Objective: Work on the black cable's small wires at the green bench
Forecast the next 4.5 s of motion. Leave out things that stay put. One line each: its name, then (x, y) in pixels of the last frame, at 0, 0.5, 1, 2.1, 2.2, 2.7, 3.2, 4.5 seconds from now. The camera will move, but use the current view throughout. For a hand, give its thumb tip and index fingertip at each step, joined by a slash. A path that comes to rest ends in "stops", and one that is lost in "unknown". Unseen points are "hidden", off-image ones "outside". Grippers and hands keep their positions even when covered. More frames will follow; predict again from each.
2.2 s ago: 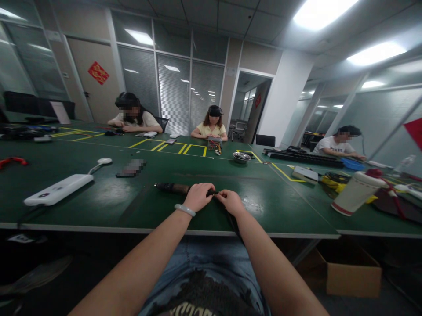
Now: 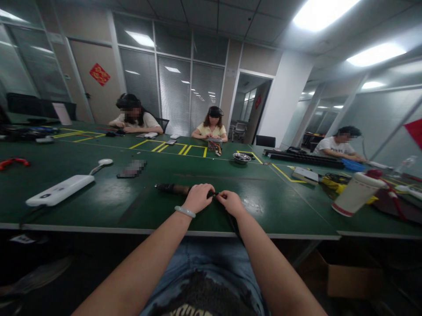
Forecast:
black electric screwdriver with cable: (185, 190) (185, 190) (185, 190) (185, 190) (186, 190) (228, 189) (300, 199) (303, 197)
right hand: (218, 197)/(218, 200) (218, 197)/(218, 200) (218, 197)/(218, 199) (215, 196)/(217, 196) (214, 196)/(217, 197) (251, 195)/(255, 198) (324, 216)/(327, 224) (309, 206)/(319, 210)

